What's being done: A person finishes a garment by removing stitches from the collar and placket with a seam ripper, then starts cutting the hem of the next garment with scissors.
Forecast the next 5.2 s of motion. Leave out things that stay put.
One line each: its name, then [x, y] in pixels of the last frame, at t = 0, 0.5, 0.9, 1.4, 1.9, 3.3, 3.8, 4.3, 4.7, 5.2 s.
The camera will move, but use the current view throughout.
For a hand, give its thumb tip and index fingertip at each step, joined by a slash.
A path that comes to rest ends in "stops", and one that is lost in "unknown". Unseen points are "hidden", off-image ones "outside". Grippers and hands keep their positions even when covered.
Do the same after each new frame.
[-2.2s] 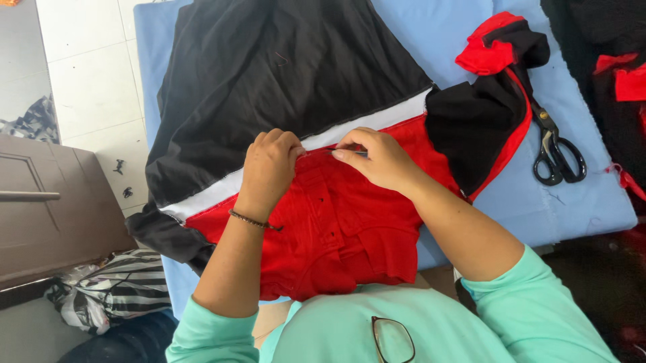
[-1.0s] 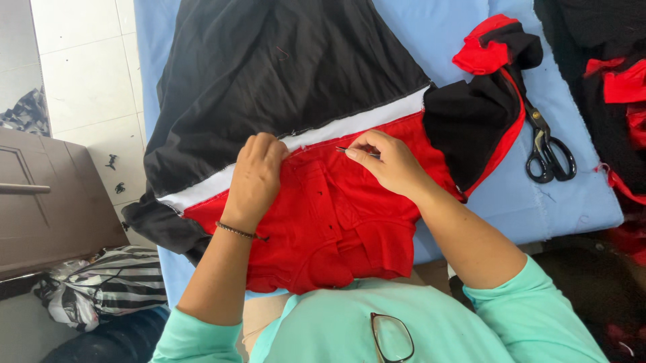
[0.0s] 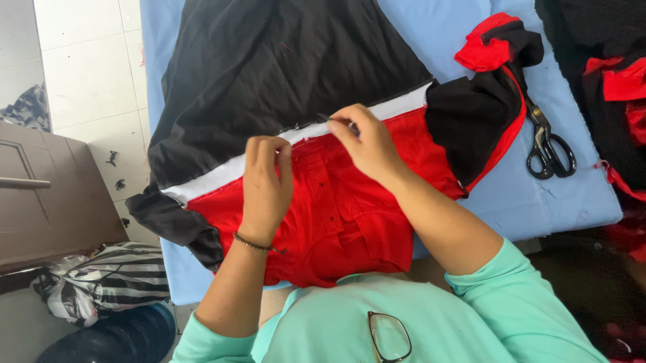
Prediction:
black, red and white long-sleeve shirt: [308, 121] [315, 126] [308, 135] [302, 138] [293, 142] [295, 144] stops
small thread snips: [341, 122] [366, 193] [338, 163] [326, 194] [312, 230] [317, 242] [347, 219] [326, 226] [309, 220] [310, 218]
left hand: [291, 150]/[289, 151] [347, 233]/[329, 212] [337, 250]/[328, 242] [285, 242]/[283, 224] [288, 244]/[288, 226] [297, 250]/[297, 233] [296, 250]/[304, 236] [286, 240]/[294, 222] [289, 238]/[295, 223] [295, 229]/[299, 220]
right hand: [328, 128]/[332, 123] [350, 195]/[350, 186] [328, 167]/[330, 159] [369, 200]/[360, 187] [311, 237]/[310, 224] [301, 254]/[304, 232] [324, 214]/[327, 217] [329, 226]/[326, 217] [310, 227]/[313, 217] [312, 224]/[317, 214]

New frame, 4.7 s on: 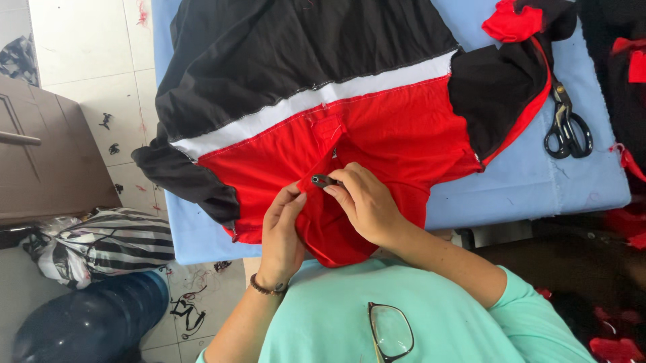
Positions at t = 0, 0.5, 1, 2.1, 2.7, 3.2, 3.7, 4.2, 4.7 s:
small thread snips: [327, 182] [329, 178] [325, 177] [359, 143] [338, 139] [333, 139] [340, 144] [335, 145] [349, 183]
left hand: [304, 199]/[311, 185] [313, 189]/[316, 181] [317, 188]/[318, 180] [294, 135]/[299, 134] [296, 133]/[300, 133] [300, 132]/[302, 136] [316, 149]/[302, 159] [316, 147]/[302, 156] [295, 149]/[289, 149]
right hand: [329, 188]/[332, 178] [331, 184]/[337, 176] [332, 179]/[335, 172] [357, 143]/[352, 127] [339, 146]/[341, 136] [339, 143]/[339, 137] [337, 152]/[342, 141] [339, 153]/[341, 145] [331, 188]/[332, 192]

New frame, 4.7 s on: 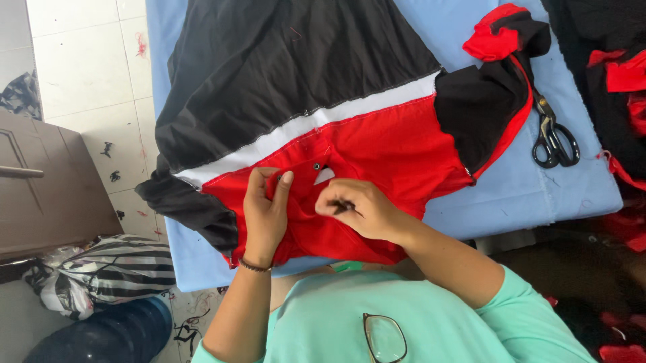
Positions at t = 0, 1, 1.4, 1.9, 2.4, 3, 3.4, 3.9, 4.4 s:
small thread snips: [342, 206] [397, 219] [396, 217] [396, 210] [369, 193] [371, 204] [357, 167] [350, 167] [351, 164]
left hand: [288, 174]/[282, 174] [323, 182]/[321, 186] [243, 199]/[240, 192] [361, 200]/[357, 191] [357, 204]/[358, 189] [335, 172]/[323, 157] [344, 178]/[329, 161] [350, 181]/[333, 163] [350, 184]/[332, 164]
right hand: [324, 211]/[326, 215] [389, 219]/[387, 214] [391, 220]/[385, 215] [379, 222]/[382, 202] [368, 195]/[370, 189] [364, 208]/[365, 199] [360, 172]/[359, 162] [356, 172]/[357, 167] [354, 169]/[359, 166]

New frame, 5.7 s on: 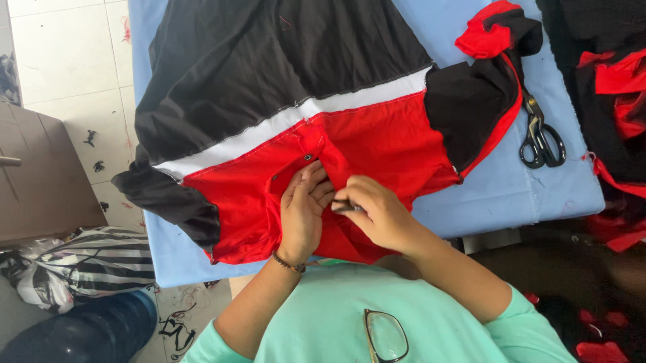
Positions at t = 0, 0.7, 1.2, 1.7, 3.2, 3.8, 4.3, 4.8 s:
black, red and white long-sleeve shirt: [306, 109] [320, 110] [319, 110] [318, 116] [295, 126] [297, 119] stops
small thread snips: [343, 206] [408, 237] [390, 225] [557, 173] [350, 194] [351, 178] [349, 179] [372, 167]
left hand: [308, 175]/[319, 161] [340, 183]/[324, 170] [329, 136]/[335, 136] [341, 179]/[348, 178] [315, 185]/[327, 173] [331, 181]/[336, 176] [335, 188]/[339, 182] [324, 189]/[330, 180]
right hand: [339, 209]/[341, 206] [382, 240]/[398, 208] [385, 216]/[390, 214] [500, 148]/[507, 140] [350, 197]/[349, 187] [352, 183]/[355, 175] [352, 180]/[353, 177] [349, 171]/[352, 168]

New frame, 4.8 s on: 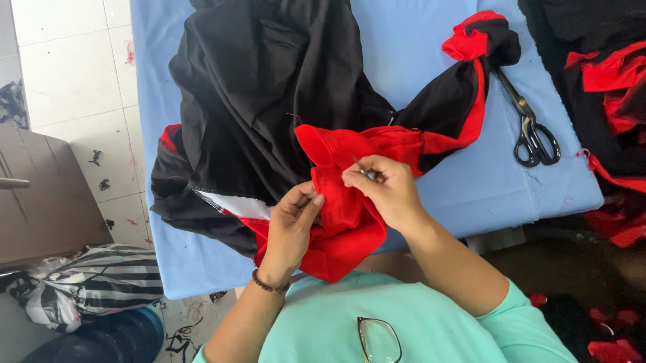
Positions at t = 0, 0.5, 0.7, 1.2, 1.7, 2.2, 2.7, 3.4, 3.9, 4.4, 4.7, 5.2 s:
black, red and white long-sleeve shirt: [291, 131] [292, 134] [290, 139] [284, 149] [281, 152] [288, 146] [288, 146] [284, 143] [300, 134] [302, 123] [300, 125] [314, 125]
small thread snips: [367, 172] [373, 210] [378, 225] [426, 216] [334, 237] [374, 197] [379, 197] [372, 229] [372, 233] [376, 226] [376, 227] [403, 217]
left hand: [322, 196]/[328, 186] [321, 185]/[330, 188] [288, 184]/[297, 187] [249, 243]/[244, 239] [307, 267]/[303, 254] [261, 245]/[251, 242] [249, 198]/[248, 201] [150, 227]/[153, 223] [287, 107]/[289, 105] [318, 128]/[319, 130] [129, 127]/[75, 109] [243, 133]/[235, 126]
right hand: [345, 177]/[348, 174] [351, 237]/[355, 234] [360, 250]/[364, 248] [401, 212]/[390, 206] [324, 238]/[315, 214] [359, 192]/[361, 185] [363, 194]/[365, 188] [355, 226]/[356, 218] [352, 236]/[353, 229] [353, 233]/[355, 223] [357, 231]/[357, 225] [373, 220]/[375, 214]

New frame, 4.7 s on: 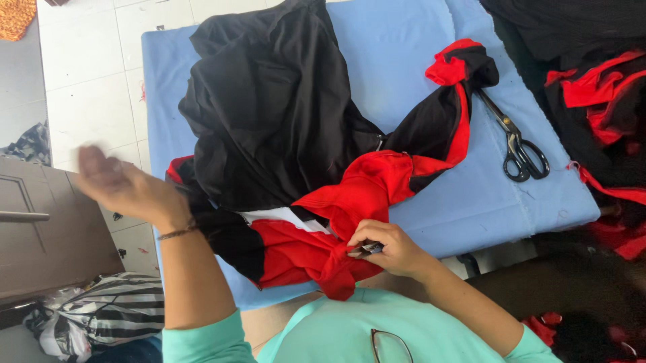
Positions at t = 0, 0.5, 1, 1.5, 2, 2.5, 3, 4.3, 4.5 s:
black, red and white long-sleeve shirt: [293, 156] [306, 155] [322, 116] [324, 115] [273, 98] [303, 121] [321, 134] [323, 149] [328, 151]
small thread snips: [366, 249] [391, 239] [481, 118] [433, 182] [588, 82] hidden hidden [512, 126] [524, 134]
left hand: [140, 166]/[93, 153] [242, 165]/[234, 159] [283, 216]/[259, 165] [277, 99]/[279, 94] outside unknown
right hand: [351, 253]/[350, 247] [365, 242]/[367, 236] [463, 108]/[465, 103] [413, 182]/[420, 169] [538, 83]/[563, 80] unknown

